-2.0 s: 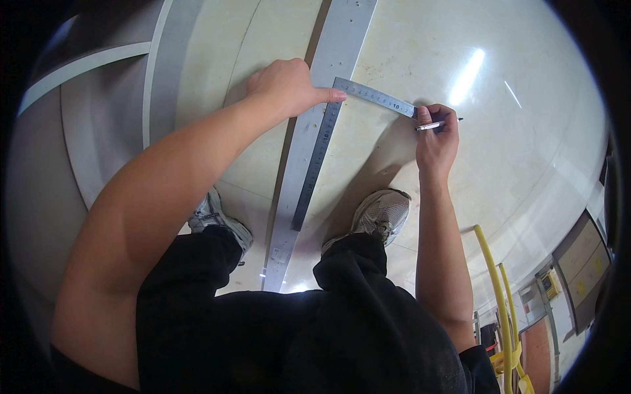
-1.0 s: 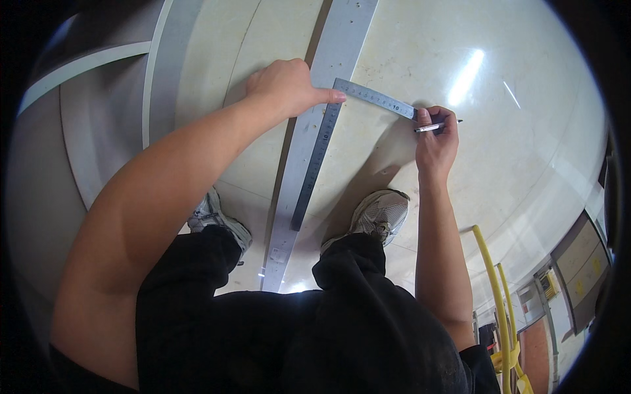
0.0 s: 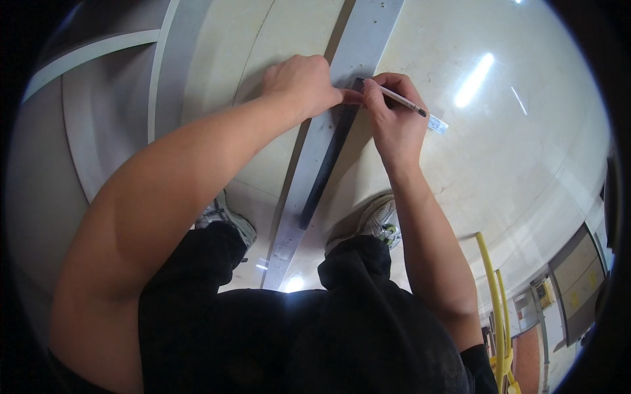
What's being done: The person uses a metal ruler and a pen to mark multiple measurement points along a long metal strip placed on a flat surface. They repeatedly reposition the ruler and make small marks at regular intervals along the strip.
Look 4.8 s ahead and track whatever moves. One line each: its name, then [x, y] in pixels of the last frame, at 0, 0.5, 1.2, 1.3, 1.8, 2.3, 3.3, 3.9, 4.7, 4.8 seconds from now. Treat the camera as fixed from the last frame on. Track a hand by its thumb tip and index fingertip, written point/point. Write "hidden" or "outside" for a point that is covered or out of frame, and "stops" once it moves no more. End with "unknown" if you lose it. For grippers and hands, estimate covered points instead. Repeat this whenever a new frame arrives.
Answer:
L-shaped steel ruler: [350, 112] [350, 113] [351, 112] [350, 112] [351, 112] [359, 90] [350, 115] stops
white pen with black ends: [394, 97] [394, 95] [393, 97] [393, 96] [393, 95] [465, 122] [395, 103] [393, 96] stops
right hand: [369, 82]/[374, 85] [371, 81]/[374, 83] [371, 81]/[376, 84] [371, 80]/[375, 84] [371, 80]/[375, 84] [461, 98]/[454, 93] [373, 87]/[377, 90] [371, 83]/[376, 85] stops

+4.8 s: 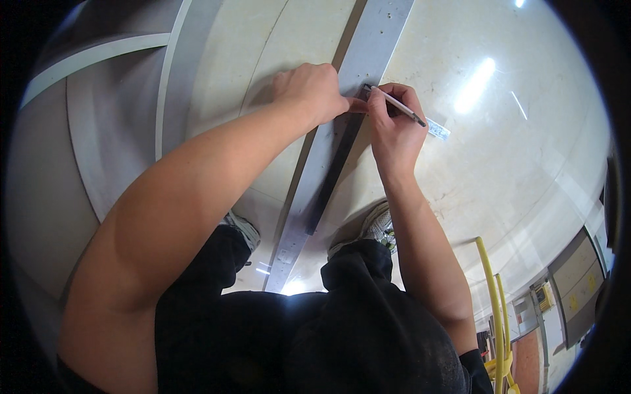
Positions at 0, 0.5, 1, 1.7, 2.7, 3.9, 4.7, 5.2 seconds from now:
L-shaped steel ruler: [355, 119] [364, 96] [366, 97] [362, 99] [399, 144] [371, 78] stops
white pen with black ends: [396, 104] [456, 144] [455, 147] [447, 151] [469, 161] [460, 131] stops
long gray metal strip: [327, 142] [327, 142] [327, 142] [327, 142] [360, 114] [338, 134] [331, 135] [328, 135]
left hand: [358, 107]/[320, 96] [366, 112]/[319, 98] [367, 112]/[320, 96] [362, 110]/[318, 99] [359, 143]/[337, 92] [367, 86]/[338, 58] [364, 83]/[331, 54] [363, 81]/[332, 54]
right hand: [376, 91]/[380, 93] [452, 121]/[453, 116] [449, 126]/[451, 121] [433, 130]/[444, 123] [465, 138]/[460, 139] [453, 104]/[448, 108] [447, 108]/[445, 114] [447, 108]/[444, 115]

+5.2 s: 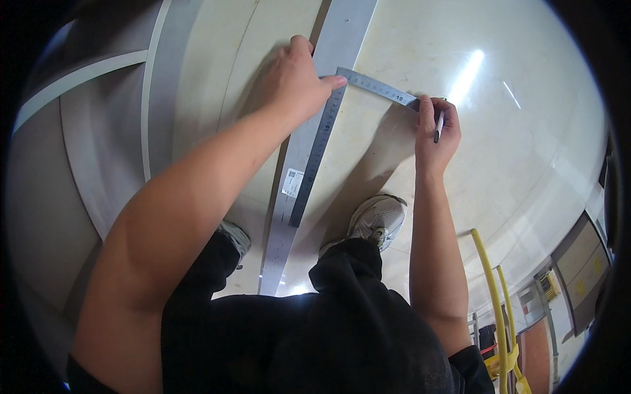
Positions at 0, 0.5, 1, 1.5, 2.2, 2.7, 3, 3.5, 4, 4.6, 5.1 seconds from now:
L-shaped steel ruler: [343, 75] [346, 76] [342, 75] [343, 75] [343, 76] [336, 102] stops
white pen with black ends: [441, 121] [406, 170] [354, 116] [343, 113] [412, 80] [381, 75] [380, 74] [379, 75] [379, 74] [379, 78] [381, 80]
right hand: [426, 98]/[424, 105] [394, 140]/[397, 134] [337, 114]/[349, 127] [334, 114]/[343, 122] [410, 60]/[380, 74] [355, 64]/[359, 70] stops

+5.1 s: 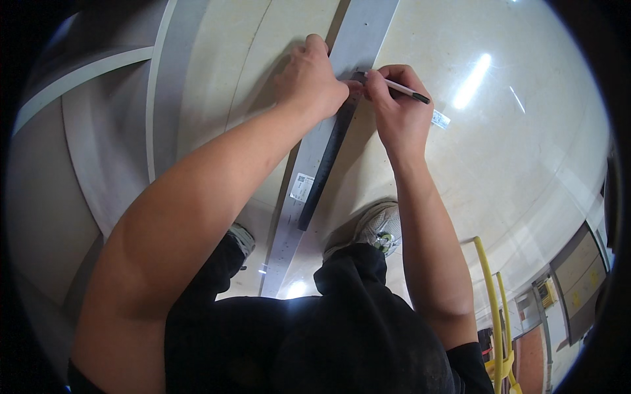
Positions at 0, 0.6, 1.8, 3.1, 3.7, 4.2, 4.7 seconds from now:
L-shaped steel ruler: [349, 105] [354, 82] [377, 58] [366, 62] [361, 70] stops
white pen with black ends: [396, 87] [349, 162] [363, 138] [354, 139] [407, 86] [403, 81] [404, 81]
long gray metal strip: [317, 138] [319, 135] [346, 70] [341, 104] [320, 132] stops
left hand: [352, 85]/[316, 56] [324, 141]/[301, 114] [348, 92]/[327, 72] [360, 82]/[321, 59] [352, 91]/[311, 68] stops
right hand: [372, 72]/[377, 77] [324, 158]/[341, 160] [341, 129]/[351, 139] [333, 135]/[351, 145] [379, 91]/[387, 69] [381, 85]/[382, 69] [384, 85]/[382, 69]

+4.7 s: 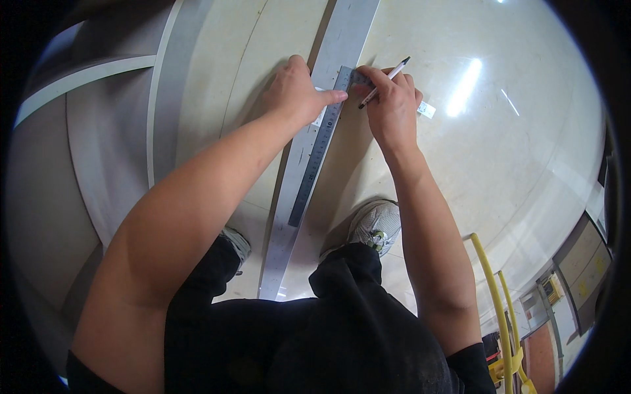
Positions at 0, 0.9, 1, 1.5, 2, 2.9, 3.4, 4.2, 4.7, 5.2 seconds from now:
white pen with black ends: [385, 82] [386, 85] [386, 85] [345, 148] [365, 147] [368, 153] [341, 123] [339, 117] [342, 116] [344, 114]
right hand: [365, 86]/[363, 72] [360, 90]/[365, 75] [362, 86]/[369, 71] [318, 151]/[325, 120] [348, 131]/[346, 119] [357, 127]/[359, 136] [334, 125]/[340, 125] [333, 117]/[339, 123] stops

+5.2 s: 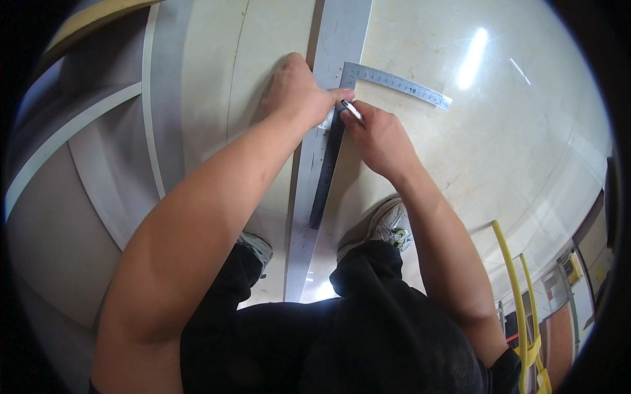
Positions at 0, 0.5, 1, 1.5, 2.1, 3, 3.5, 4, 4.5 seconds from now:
white pen with black ends: [354, 111] [354, 112] [366, 105] [377, 81] [375, 76] [492, 94] [476, 111] [456, 111] [455, 110]
right hand: [344, 115]/[348, 116] [345, 115]/[350, 116] [355, 108]/[358, 110] [379, 87]/[375, 64] [370, 82]/[368, 65] [493, 64]/[472, 36] [476, 83]/[464, 71] [413, 113]/[436, 89] [417, 107]/[436, 92]

